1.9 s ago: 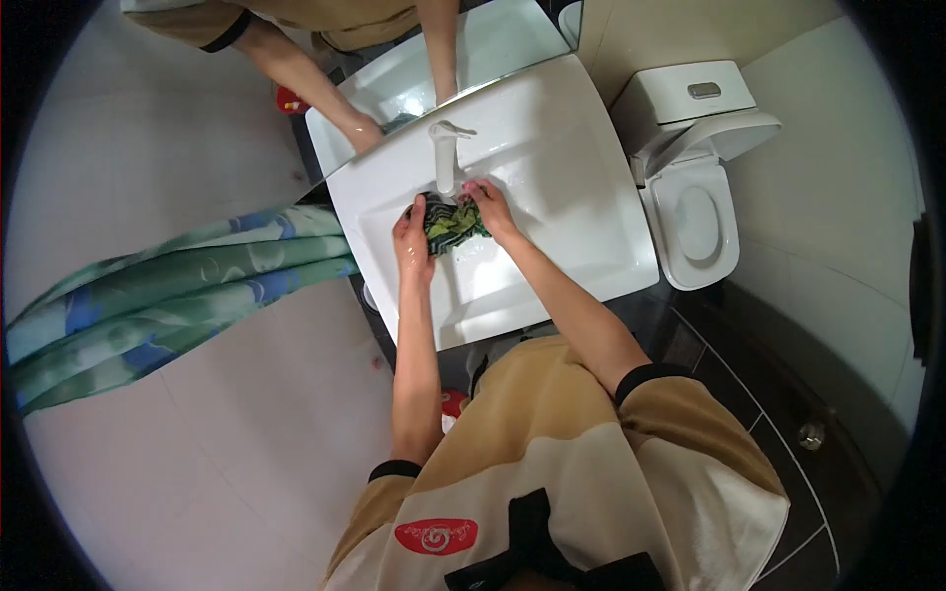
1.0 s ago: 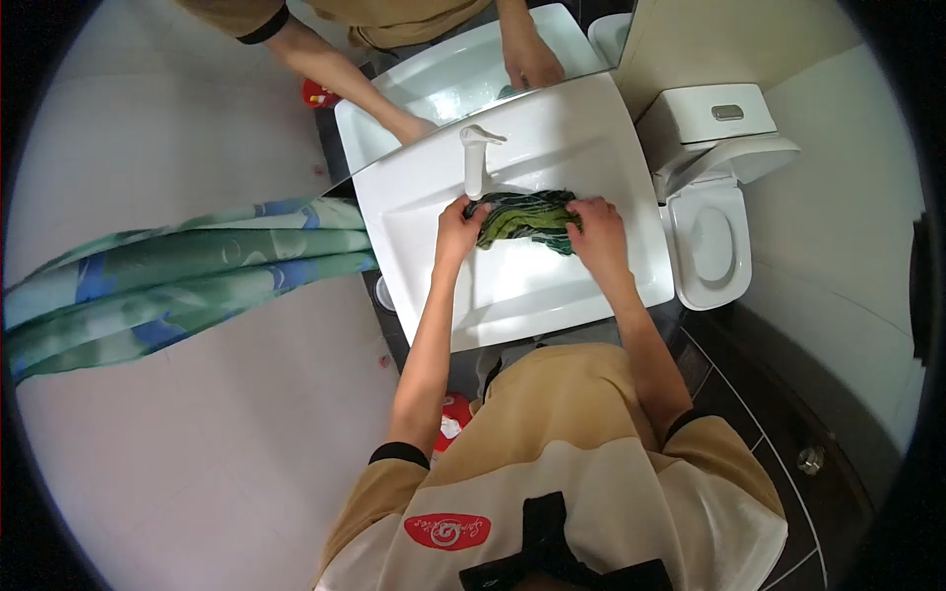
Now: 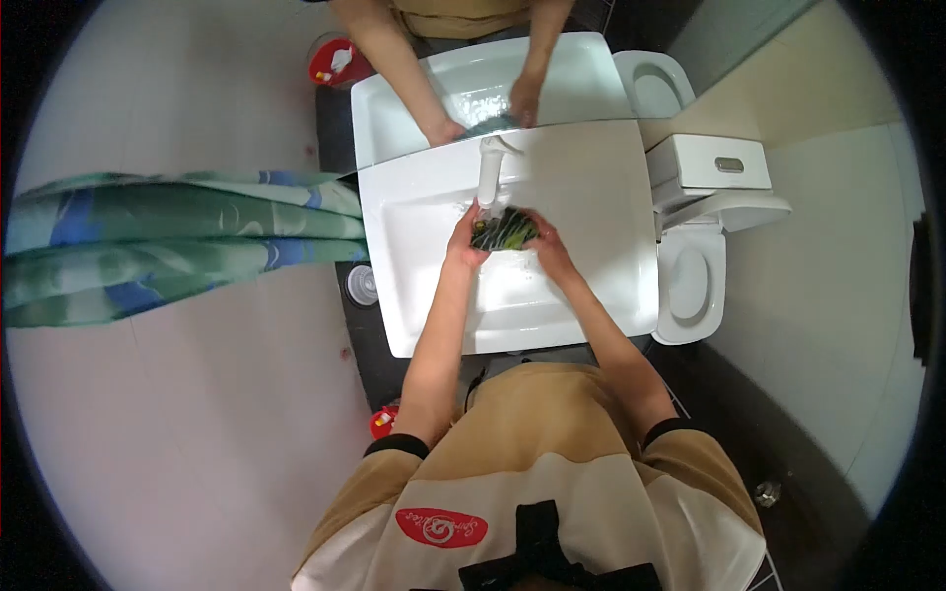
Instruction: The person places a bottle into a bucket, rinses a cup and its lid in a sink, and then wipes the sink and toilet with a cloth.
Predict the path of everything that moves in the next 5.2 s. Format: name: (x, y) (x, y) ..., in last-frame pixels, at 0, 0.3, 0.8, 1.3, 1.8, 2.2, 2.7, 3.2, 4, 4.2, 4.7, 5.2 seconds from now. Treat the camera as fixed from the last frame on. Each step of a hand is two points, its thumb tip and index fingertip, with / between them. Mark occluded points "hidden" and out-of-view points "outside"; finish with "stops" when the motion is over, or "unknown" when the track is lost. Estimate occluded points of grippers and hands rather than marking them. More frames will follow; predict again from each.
green striped cloth: (503, 230) (484, 233) (469, 240) (495, 257) (466, 250) (500, 249) (473, 225) (505, 240) (525, 227) (465, 229) (448, 224) (490, 236)
left hand: (470, 200)/(494, 206) (493, 233)/(501, 228) (487, 240)/(486, 250) (496, 261)/(492, 264) (473, 241)/(477, 244) (498, 227)/(502, 220) (474, 216)/(475, 216) (481, 228)/(479, 220) (476, 214)/(471, 206) (436, 216)/(436, 212) (416, 231)/(415, 221) (466, 215)/(497, 219)
right hand: (518, 244)/(506, 216) (480, 206)/(472, 208) (440, 227)/(447, 231) (459, 219)/(473, 236) (459, 219)/(462, 216) (505, 206)/(496, 214) (476, 227)/(476, 219) (509, 211)/(507, 202) (494, 240)/(495, 210) (495, 235)/(497, 212) (483, 218)/(482, 200) (502, 222)/(492, 209)

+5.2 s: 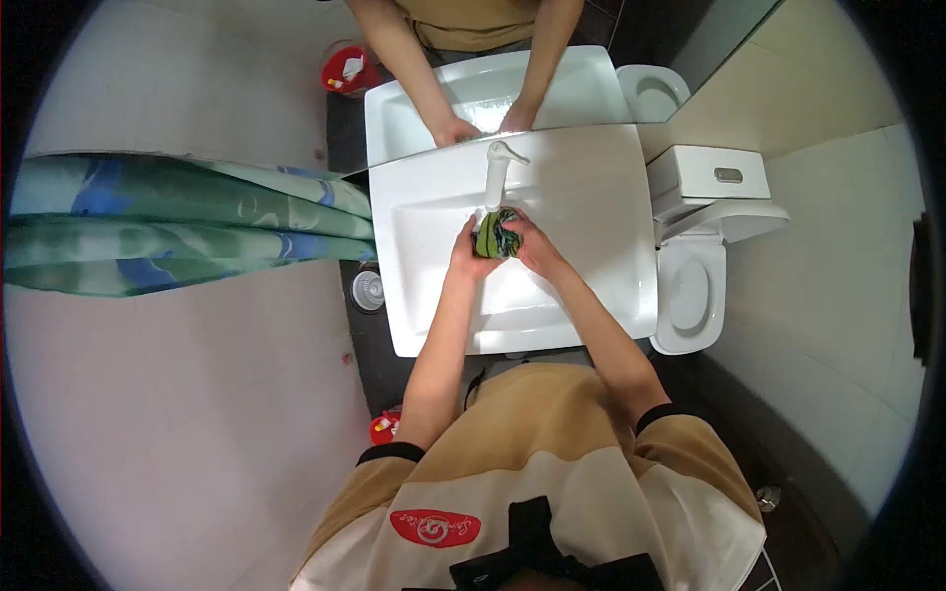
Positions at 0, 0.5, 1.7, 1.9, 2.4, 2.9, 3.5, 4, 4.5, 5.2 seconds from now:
green striped cloth: (495, 235) (493, 235) (495, 256) (482, 263) (491, 232) (502, 237) (487, 234) (517, 265) (466, 300) (472, 293)
left hand: (472, 215)/(502, 220) (489, 220)/(499, 219) (508, 261)/(500, 265) (496, 252)/(496, 257) (485, 221)/(495, 215) (487, 221)/(498, 220) (481, 214)/(489, 214) (502, 238)/(515, 236) (489, 293)/(484, 293) (457, 291)/(465, 283)
right hand: (507, 221)/(497, 209) (490, 206)/(472, 224) (468, 223)/(476, 240) (469, 218)/(476, 220) (508, 227)/(496, 220) (523, 177)/(521, 169) (498, 201)/(499, 188) (488, 263)/(514, 238) (483, 276)/(474, 265) (471, 298)/(478, 295)

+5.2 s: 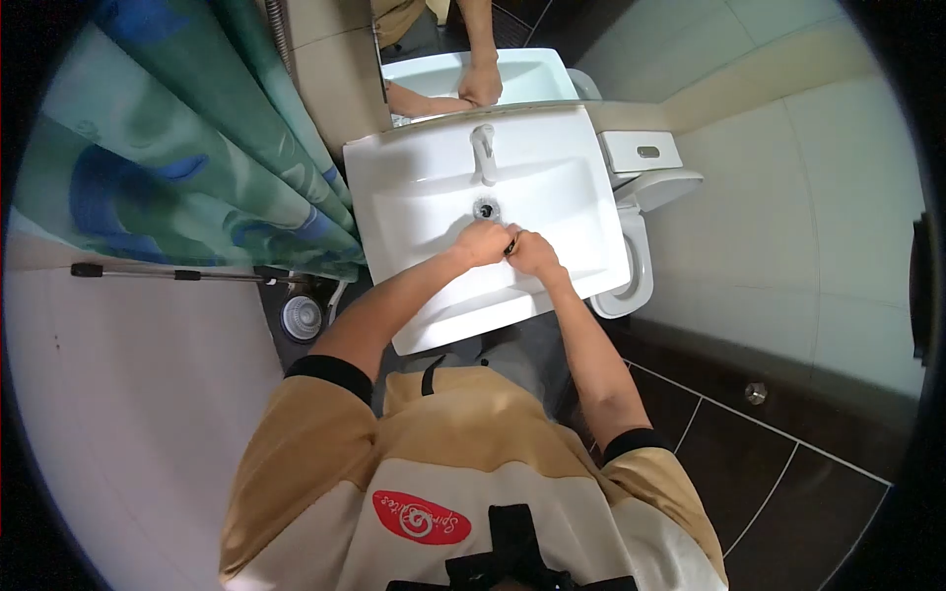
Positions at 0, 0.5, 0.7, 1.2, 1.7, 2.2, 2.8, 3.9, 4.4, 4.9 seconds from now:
green striped cloth: (511, 244) (493, 207) (592, 263) (724, 344) (750, 289) (782, 204) (767, 108) (694, 113) (672, 118) (684, 125)
white toilet lid: (658, 188) (658, 188) (658, 188) (658, 188) (658, 188) (658, 188) (658, 188) (676, 175) (682, 184) (688, 183)
left hand: (499, 244)/(503, 235) (485, 222)/(483, 205) (582, 277)/(579, 257) (720, 345)/(721, 328) (752, 279)/(752, 263) (766, 166)/(764, 162) (750, 94)/(754, 92) (708, 118)/(708, 107) (680, 119)/(677, 108) (687, 132)/(691, 126)
right hand: (511, 249)/(515, 246) (561, 227)/(558, 218) (611, 279)/(611, 276) (731, 343)/(738, 330) (758, 294)/(755, 286) (797, 224)/(797, 215) (780, 126)/(782, 121) (721, 152)/(725, 142) (723, 160)/(727, 150) (730, 165)/(739, 157)

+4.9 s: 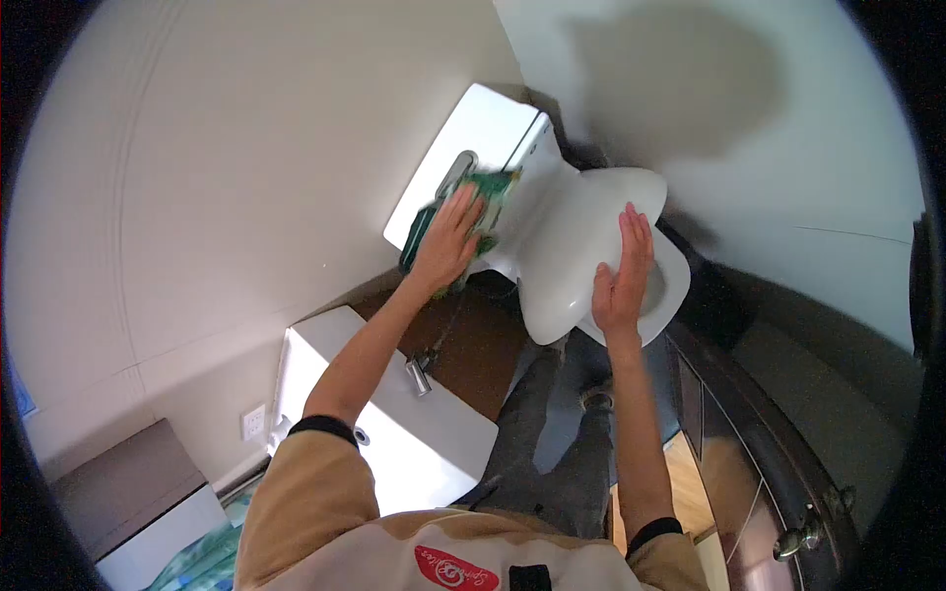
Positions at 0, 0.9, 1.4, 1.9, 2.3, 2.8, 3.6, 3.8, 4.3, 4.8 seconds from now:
green striped cloth: (458, 225) (560, 275) (484, 304) (560, 344) (602, 231) (683, 268) (594, 257) (612, 266) (532, 231) (581, 170)
white toilet lid: (585, 250) (620, 262) (546, 219) (514, 206) (514, 206) (514, 206) (514, 206) (514, 206) (518, 193) (508, 192)
left hand: (478, 230)/(480, 198) (572, 260)/(570, 251) (520, 271)/(520, 266) (531, 329)/(533, 325) (612, 228)/(614, 213) (691, 284)/(700, 269) (589, 254)/(590, 242) (604, 287)/(611, 276) (560, 191)/(548, 167) (557, 174)/(544, 162)
right hand: (610, 266)/(629, 215) (674, 276)/(667, 260) (575, 205)/(598, 182) (642, 323)/(652, 308) (686, 341)/(692, 335) (693, 321)/(695, 317) (658, 311)/(662, 299) (623, 270)/(609, 260) (537, 223)/(539, 213) (579, 162)/(594, 158)

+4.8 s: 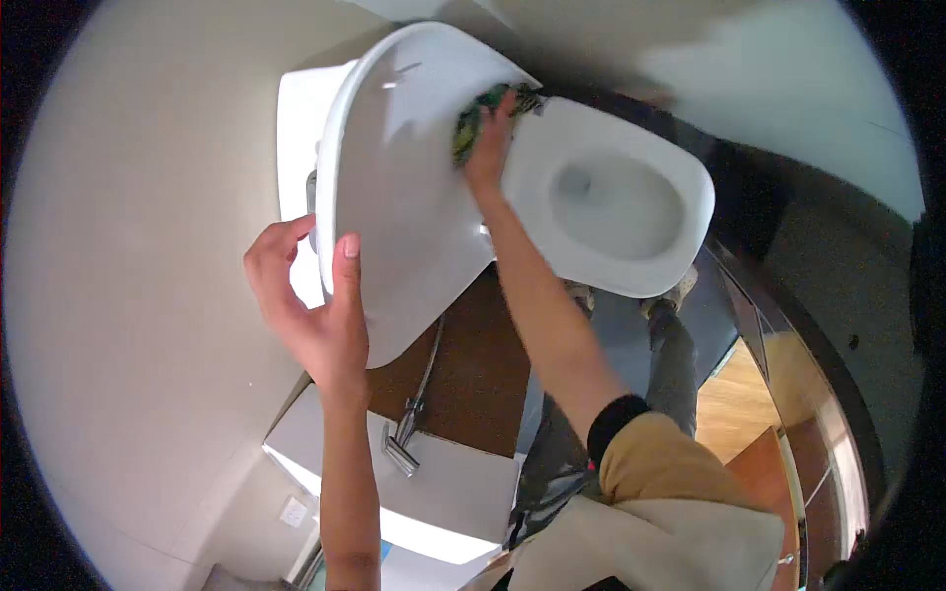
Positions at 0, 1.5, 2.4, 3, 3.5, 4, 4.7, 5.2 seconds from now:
green striped cloth: (489, 121) (728, 299) (476, 84) (536, 132) (511, 250) (436, 359) (662, 234) (604, 132)
white toilet lid: (414, 185) (434, 202) (401, 204) (407, 208) (407, 196) (419, 192) (420, 200) (395, 195)
white toilet seat: (610, 201) (582, 285) (379, 265) (458, 211) (470, 243) (509, 305) (572, 261) (539, 189)
left hand: (347, 234)/(313, 224) (331, 370)/(315, 339) (296, 290)/(255, 279) (333, 256)/(307, 251) (342, 278)/(311, 272) (336, 340)/(307, 319) (370, 306)/(342, 293) (408, 226)/(397, 219)
right hand: (474, 111)/(507, 88) (754, 296)/(763, 239) (468, 99)/(481, 83) (539, 131)/(544, 116) (496, 272)/(507, 250) (379, 380)/(384, 349) (670, 234)/(663, 200) (612, 137)/(610, 111)

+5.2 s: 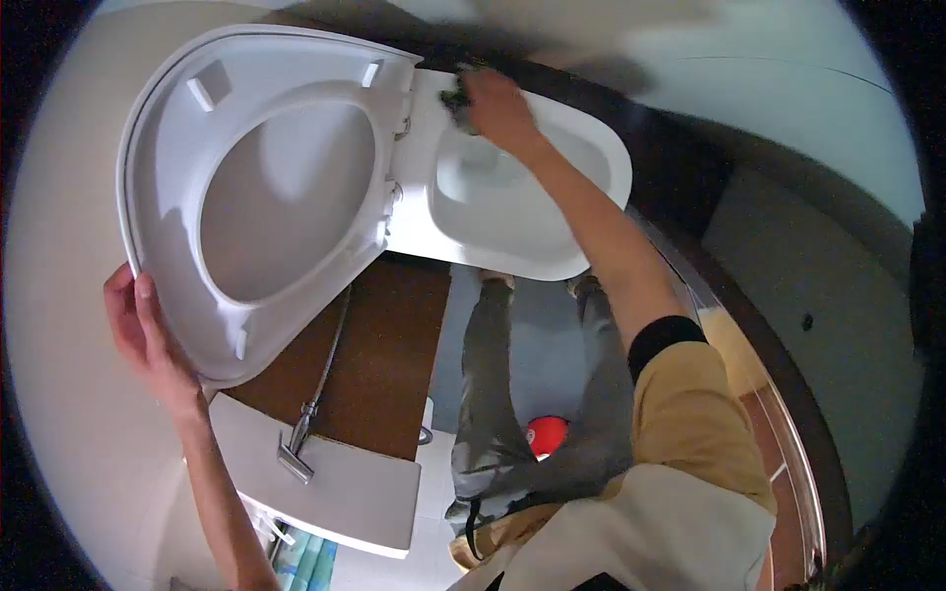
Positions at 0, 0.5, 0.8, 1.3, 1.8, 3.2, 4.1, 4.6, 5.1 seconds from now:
green striped cloth: (464, 100) (572, 256) (591, 282) (419, 237) (420, 262) (359, 134) outside outside outside
white toilet lid: (248, 199) (256, 212) (258, 236) (257, 228) (258, 226) (241, 230) (303, 246) stops
white toilet seat: (278, 201) (289, 227) (277, 260) (280, 228) (285, 231) (249, 237) (325, 263) stops
left hand: (138, 279)/(144, 266) (146, 308)/(152, 292) (141, 336)/(147, 320) (152, 292)/(164, 282) (152, 310)/(162, 300) (106, 341)/(105, 335) unknown
right hand: (476, 106)/(472, 74) (568, 268)/(599, 271) (589, 298)/(595, 265) (407, 250)/(420, 221) (436, 257)/(429, 238) (376, 134)/(358, 120) outside outside outside

